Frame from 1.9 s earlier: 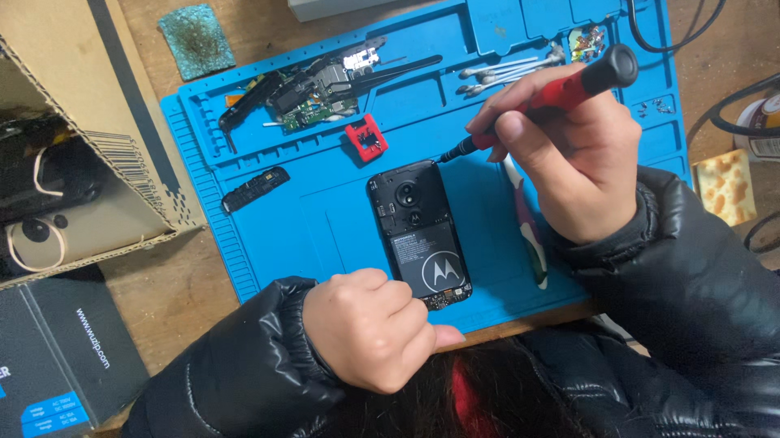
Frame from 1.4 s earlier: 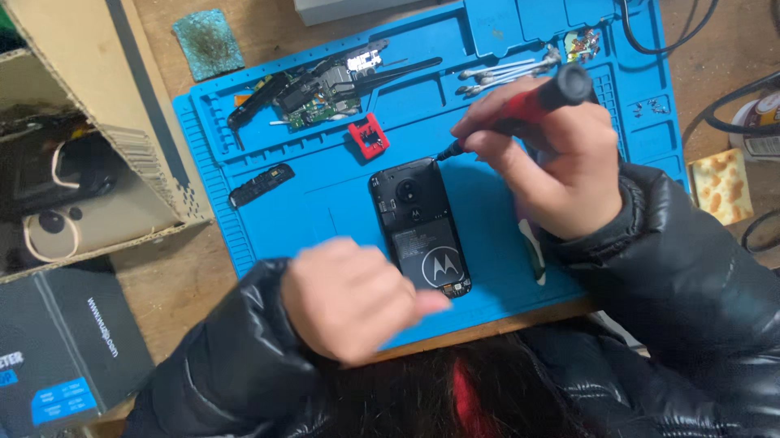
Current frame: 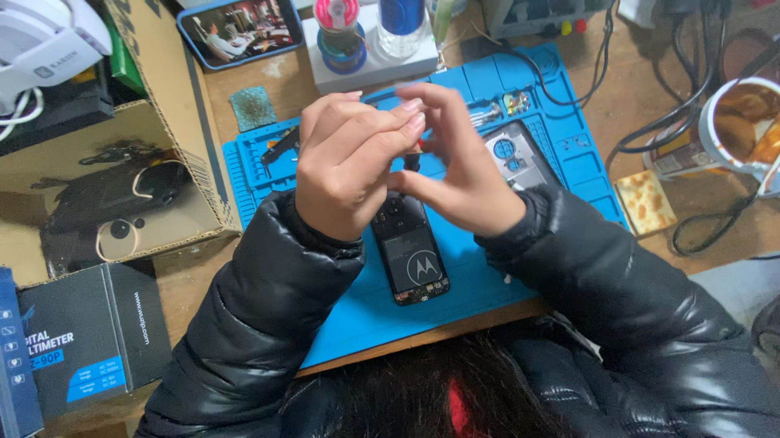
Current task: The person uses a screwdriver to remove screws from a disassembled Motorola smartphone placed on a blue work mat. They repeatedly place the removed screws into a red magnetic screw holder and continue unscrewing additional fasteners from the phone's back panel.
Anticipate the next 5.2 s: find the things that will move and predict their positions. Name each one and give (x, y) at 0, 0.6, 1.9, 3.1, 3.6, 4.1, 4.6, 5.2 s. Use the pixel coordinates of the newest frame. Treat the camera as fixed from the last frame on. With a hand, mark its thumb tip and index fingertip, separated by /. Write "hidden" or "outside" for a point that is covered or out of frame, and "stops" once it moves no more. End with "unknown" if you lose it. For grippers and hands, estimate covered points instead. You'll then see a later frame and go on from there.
red and black precision screwdriver: (413, 144) (415, 175) (425, 160) (423, 163) (419, 169) (420, 172) (416, 159) (409, 158)
left hand: (402, 148)/(420, 126) (429, 146)/(444, 143) (433, 150)/(444, 136) (425, 137)/(444, 138) (408, 131)/(446, 139) (404, 137)/(446, 145) (407, 137)/(433, 125) (398, 125)/(425, 117)
right hand: (384, 174)/(401, 97) (400, 178)/(415, 161) (397, 185)/(436, 151) (407, 178)/(438, 140) (418, 190)/(412, 140) (431, 180)/(416, 148) (421, 156)/(416, 121) (412, 154)/(409, 109)

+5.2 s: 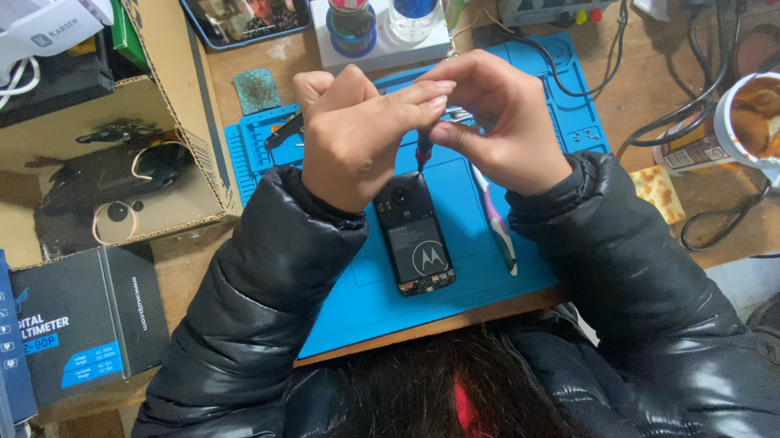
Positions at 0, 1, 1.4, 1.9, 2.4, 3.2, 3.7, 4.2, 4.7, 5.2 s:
red and black precision screwdriver: (425, 140) (454, 188) (413, 164) stops
red magnetic screw holder: hidden (370, 154) (374, 150) (397, 177) (397, 181) (395, 182) (390, 180) (390, 184) (393, 188) (397, 192)
left hand: (413, 106)/(441, 99) (378, 178)/(361, 136) (385, 164)/(364, 148) (413, 197)/(396, 182) (414, 202)/(394, 184) (410, 203)/(387, 185) (405, 203)/(380, 188) (403, 209)/(385, 192) (412, 213)/(381, 191) (421, 223)/(387, 191)
right hand: (428, 136)/(425, 90) (430, 182)/(431, 121) (424, 169)/(417, 143) (419, 180)/(405, 173) (420, 186)/(414, 182) (419, 195)/(410, 179) (426, 200)/(414, 186) (422, 199)/(410, 189) (427, 204)/(415, 194) (434, 218)/(419, 205)

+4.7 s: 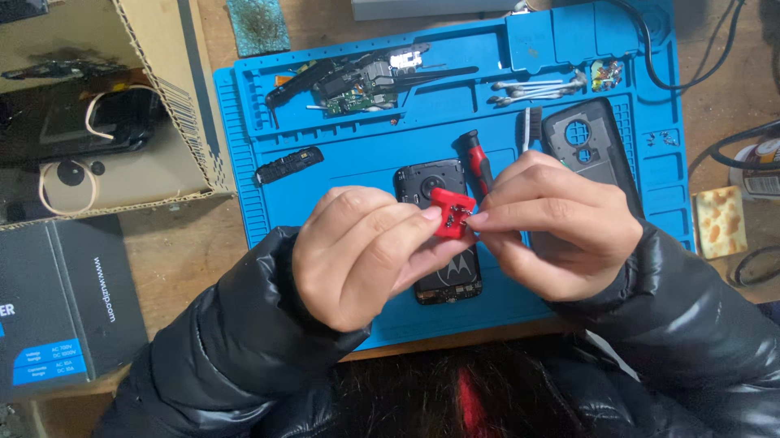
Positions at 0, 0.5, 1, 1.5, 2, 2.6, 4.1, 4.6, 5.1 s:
red and black precision screwdriver: (485, 183) (485, 183) (485, 183) (485, 183) (485, 183) (485, 183) (485, 183) (485, 183) (513, 191)
red magnetic screw holder: (452, 214) (457, 220) (459, 224) (462, 227) (464, 232) (463, 232) (391, 129) stops
left hand: (463, 237)/(432, 212) (474, 254)/(439, 210) (473, 259)/(445, 213) (475, 261)/(448, 216) (476, 269)/(451, 223) (473, 266)/(452, 223) (451, 204)/(450, 201) (428, 190)/(441, 192) (407, 171)/(404, 162)
right hand: (485, 230)/(474, 216) (491, 249)/(477, 233) (507, 257)/(480, 243) (507, 259)/(485, 246) (512, 267)/(483, 255) (504, 268)/(481, 252) (453, 201)/(449, 205) (482, 179)/(453, 163) (491, 191)/(483, 119)

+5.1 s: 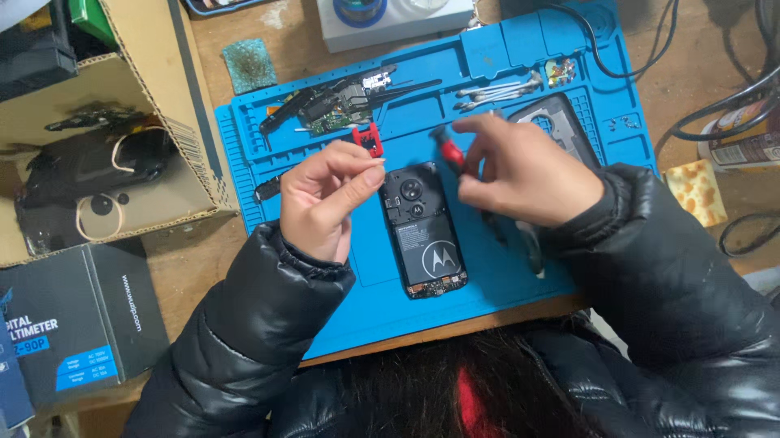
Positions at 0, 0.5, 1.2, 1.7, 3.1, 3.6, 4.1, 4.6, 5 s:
red and black precision screwdriver: (469, 180) (538, 203) (537, 204) (524, 214) (423, 211) (414, 217) (403, 224) (389, 234) (388, 230)
left hand: (378, 173)/(374, 165) (382, 199)/(372, 190) (383, 195)/(375, 185) (378, 195)/(368, 184) (330, 143)/(332, 143) (380, 216)/(413, 192) (406, 199)/(434, 201) (394, 208)/(423, 196) (399, 191)/(420, 190)
right hand: (463, 186)/(451, 124) (543, 202)/(545, 189) (543, 208)/(548, 187) (523, 223)/(539, 202) (407, 237)/(411, 199) (405, 225)/(400, 212) (390, 225)/(406, 226) (383, 254)/(418, 186) (388, 243)/(410, 189)

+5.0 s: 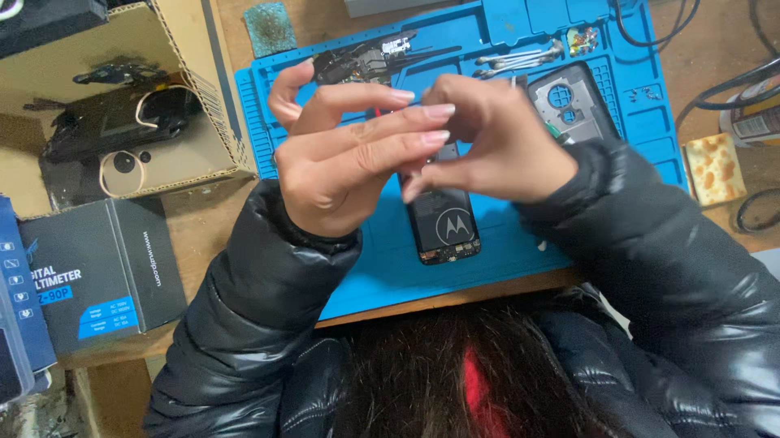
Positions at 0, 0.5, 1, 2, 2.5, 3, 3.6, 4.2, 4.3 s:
left hand: (421, 138)/(442, 136) (405, 136)/(441, 127) (392, 120)/(434, 124) (434, 155)/(451, 145) (415, 153)/(450, 139) (412, 155)/(450, 141) (413, 128)/(435, 127) (398, 132)/(438, 132) (418, 159)/(443, 140)
right hand: (407, 195)/(431, 141) (395, 194)/(401, 117) (411, 165)/(397, 132) (402, 199)/(436, 139) (399, 196)/(420, 132) (399, 199)/(410, 159) (415, 173)/(404, 160) (401, 187)/(409, 152) (396, 195)/(408, 151)

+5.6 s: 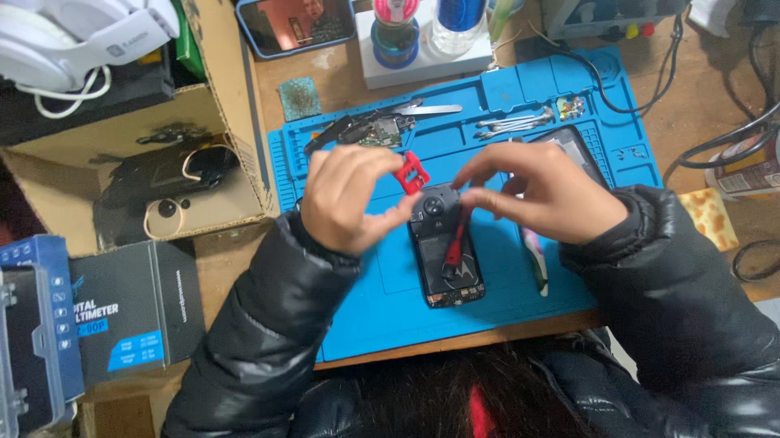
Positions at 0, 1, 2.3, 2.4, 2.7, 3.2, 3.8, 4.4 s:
red and black precision screwdriver: (459, 234) (510, 233) stops
red magnetic screw holder: (411, 173) (435, 195) (392, 171) stops
left hand: (418, 188)/(403, 163) (442, 212)/(425, 191) (395, 189)/(386, 159) (386, 185)/(384, 154) (409, 184)/(411, 167) (436, 198)/(443, 194) (413, 181)/(416, 174) (395, 181)/(404, 185)
right hand: (467, 197)/(454, 183) (455, 214)/(450, 198) (502, 162)/(491, 178) (489, 164)/(480, 179) (461, 186)/(459, 186) (451, 190)/(449, 193) (435, 208)/(413, 188) (509, 184)/(482, 191)

